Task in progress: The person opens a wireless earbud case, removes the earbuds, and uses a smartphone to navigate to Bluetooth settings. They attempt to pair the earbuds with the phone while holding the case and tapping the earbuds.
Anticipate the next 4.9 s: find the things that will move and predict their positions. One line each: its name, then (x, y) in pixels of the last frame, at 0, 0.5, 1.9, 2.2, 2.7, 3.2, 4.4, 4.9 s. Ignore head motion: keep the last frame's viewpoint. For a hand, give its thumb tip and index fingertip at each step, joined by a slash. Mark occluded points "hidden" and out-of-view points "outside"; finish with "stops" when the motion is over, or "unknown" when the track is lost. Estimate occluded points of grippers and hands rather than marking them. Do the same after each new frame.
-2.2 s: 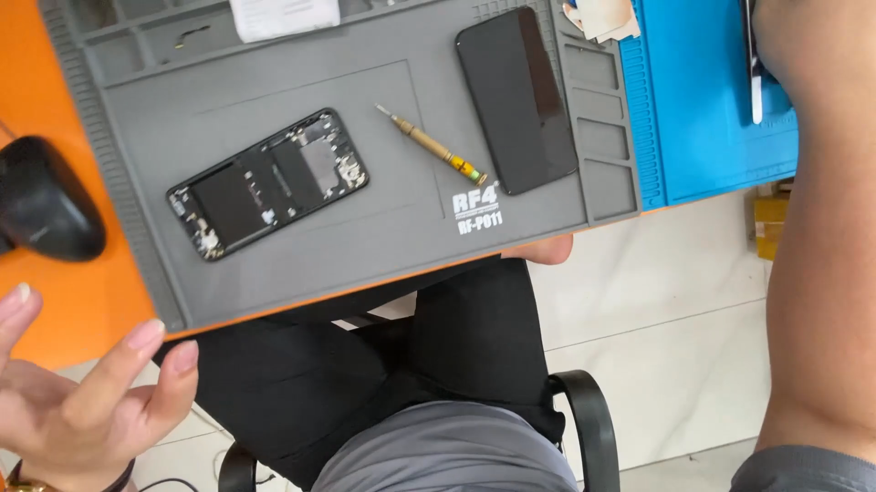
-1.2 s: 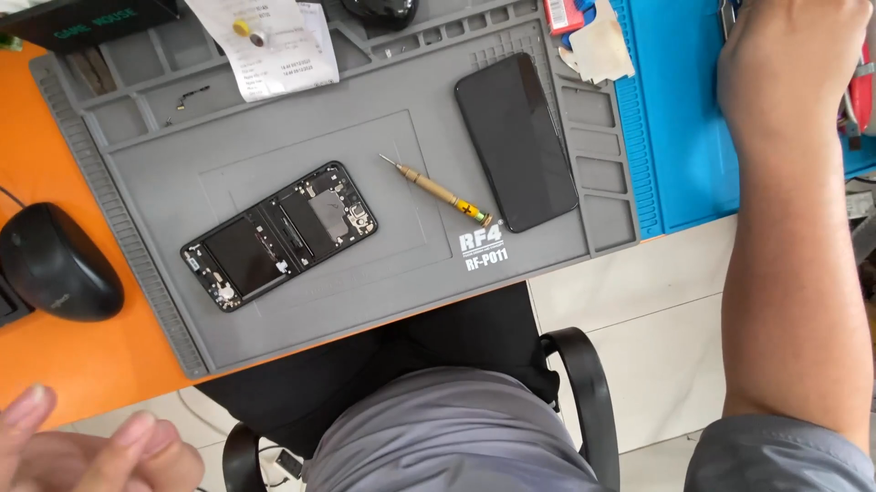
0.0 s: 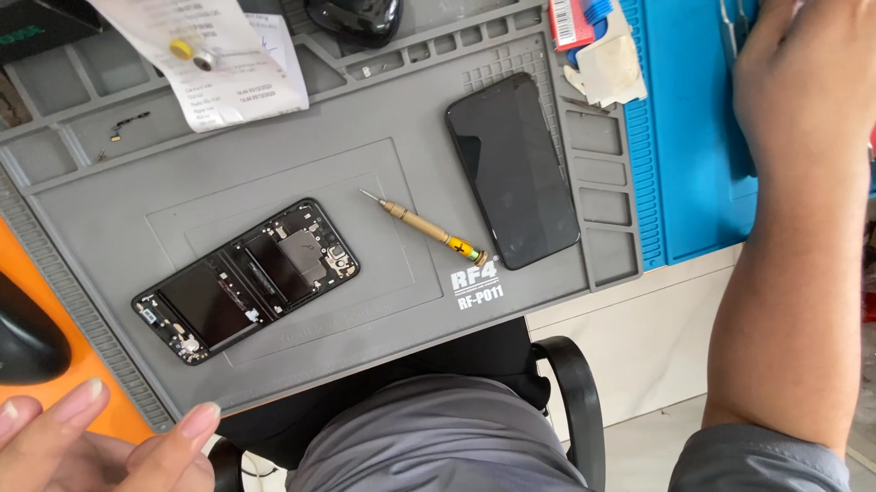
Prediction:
tiny metal phone part: hidden hidden (399, 390) (388, 406) (496, 311) hidden hidden hidden
tiny metal phone part: hidden hidden hidden hidden (348, 399) hidden (382, 424) (375, 373)
left hand: (172, 425)/(213, 421) (243, 459)/(267, 439) (372, 412)/(374, 392) (371, 421)/(375, 404) (342, 399)/(344, 391) (363, 344)/(358, 351) (384, 405)/(363, 420) (345, 369)/(359, 364)

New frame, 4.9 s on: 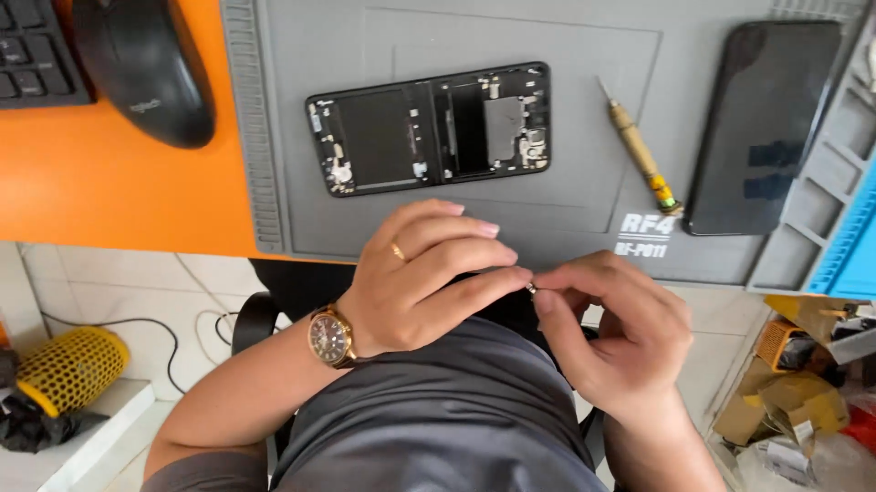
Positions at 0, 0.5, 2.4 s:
left hand: (508, 271)/(522, 272) (436, 246)/(480, 234) (414, 227)/(426, 218)
right hand: (541, 284)/(536, 293) (537, 254)/(526, 252) unknown

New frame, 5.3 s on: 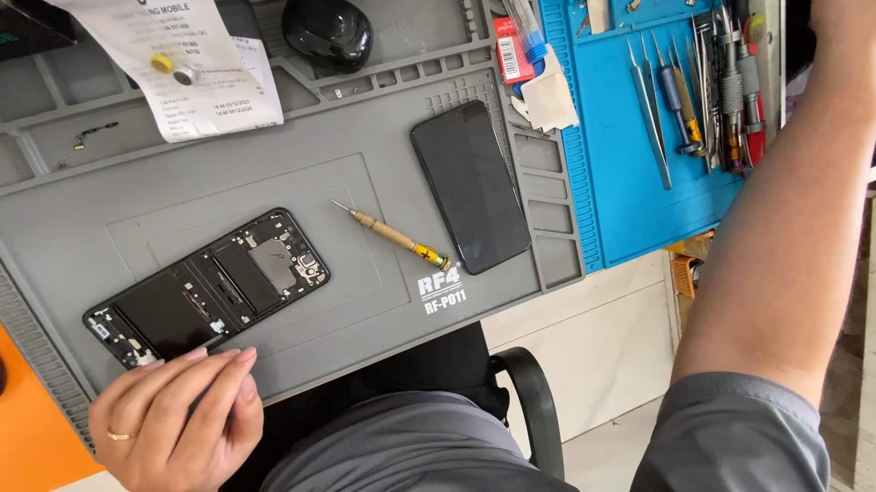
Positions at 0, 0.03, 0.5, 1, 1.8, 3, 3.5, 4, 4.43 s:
disassembled flip phone: (205, 290) (205, 290) (205, 290) (205, 290) (227, 309) outside stops
black smartphone: (471, 187) (471, 187) (471, 187) (471, 187) (477, 192) (307, 388) (201, 369) (144, 308) (154, 289)
yellow precision screwdriver: (394, 235) (394, 235) (394, 235) (394, 235) (394, 235) (394, 235) (412, 243) (523, 201) (629, 161)
left hand: (234, 378)/(249, 358) (234, 378)/(249, 357) (235, 372)/(250, 351) (228, 379)/(231, 352) (252, 344)/(187, 282) (252, 391)/(278, 376) (93, 419)/(105, 400) (83, 326)/(83, 305) (170, 316)/(83, 266)

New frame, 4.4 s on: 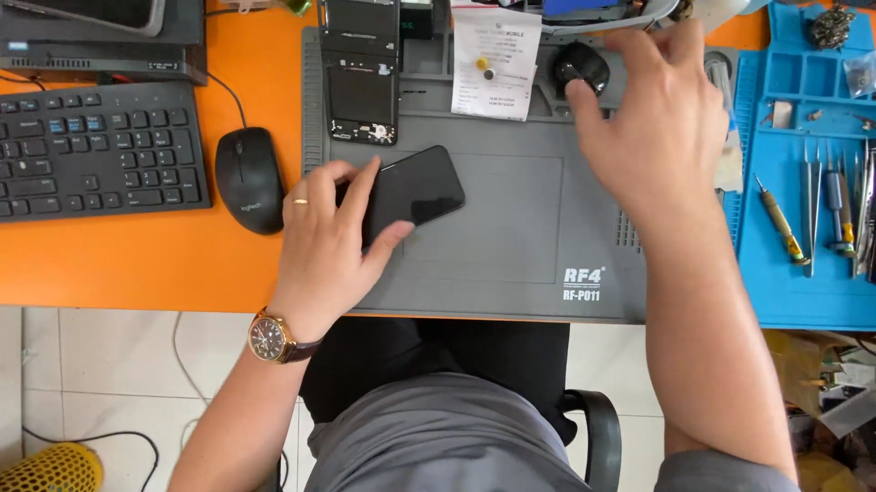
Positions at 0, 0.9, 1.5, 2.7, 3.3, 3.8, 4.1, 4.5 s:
black earbud case: (580, 70) (485, 257) (491, 250) (475, 282) (490, 274) (485, 265) (473, 274) (473, 286)
left hand: (401, 217)/(373, 165) (478, 272)/(480, 235) (482, 261)/(478, 223) (478, 313)/(473, 243) (503, 294)/(486, 234) (497, 283)/(478, 217) (502, 298)/(479, 213) (495, 330)/(492, 229)
right hand: (574, 88)/(595, 52) (497, 273)/(502, 235) (511, 250)/(493, 231) (498, 299)/(505, 243) (513, 282)/(494, 265) (509, 285)/(494, 261) (506, 279)/(494, 280) (488, 296)/(495, 261)

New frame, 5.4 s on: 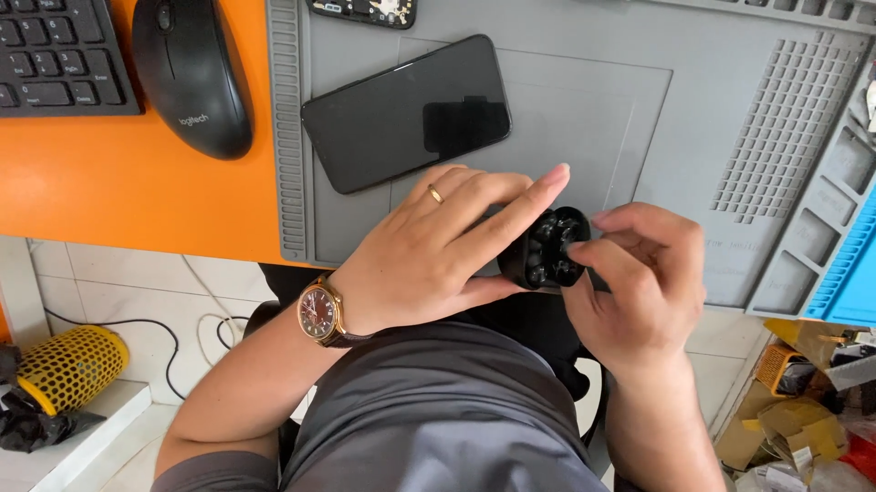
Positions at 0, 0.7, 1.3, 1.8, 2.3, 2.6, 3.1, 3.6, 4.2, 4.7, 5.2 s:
black earbud case: (546, 249) (556, 224) (559, 220) (561, 210) (557, 215) (555, 214) (621, 164) (590, 193) (603, 264) (602, 256) (628, 191)
left hand: (540, 280)/(555, 183) (499, 255)/(490, 157) unknown
right hand: (597, 239)/(587, 247) (536, 245)/(556, 212) (541, 236)/(567, 199) (541, 234)/(564, 192) (539, 235)/(564, 198) (541, 233)/(563, 194) (614, 200)/(652, 133) (581, 77)/(638, 105) (578, 45)/outside (576, 86)/(563, 54) (601, 65)/(591, 13)

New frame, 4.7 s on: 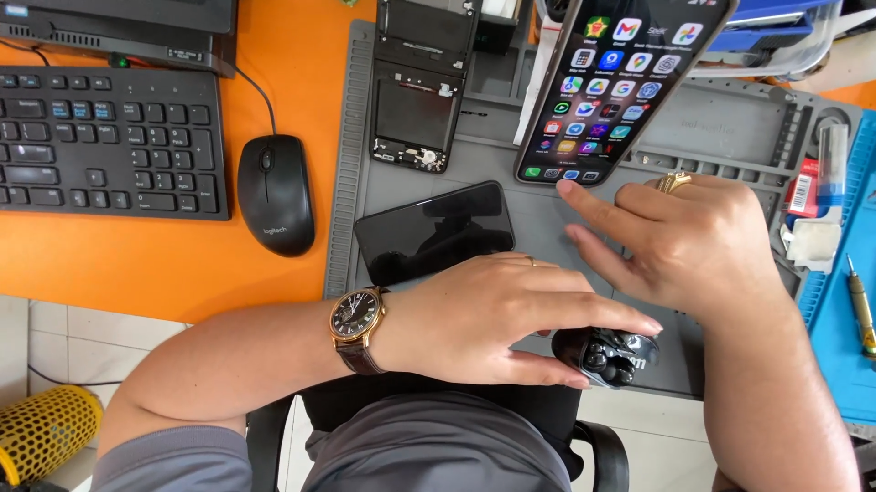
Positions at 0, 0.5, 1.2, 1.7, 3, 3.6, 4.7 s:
black earbud case: (605, 355) (622, 313) (603, 283) (622, 346) (610, 307) (601, 294) (607, 272)
left hand: (588, 386)/(647, 327) (593, 367)/(642, 257) (591, 328)/(625, 231) (618, 325)/(657, 289) (587, 375)/(600, 259) (589, 340)/(622, 226) (593, 300)/(625, 262)
right hand: (578, 218)/(567, 196) (596, 208)/(588, 175) (628, 192)/(605, 173) (634, 419)/(636, 280) (640, 322)/(577, 304) (635, 302)/(604, 274) (673, 225)/(626, 222)

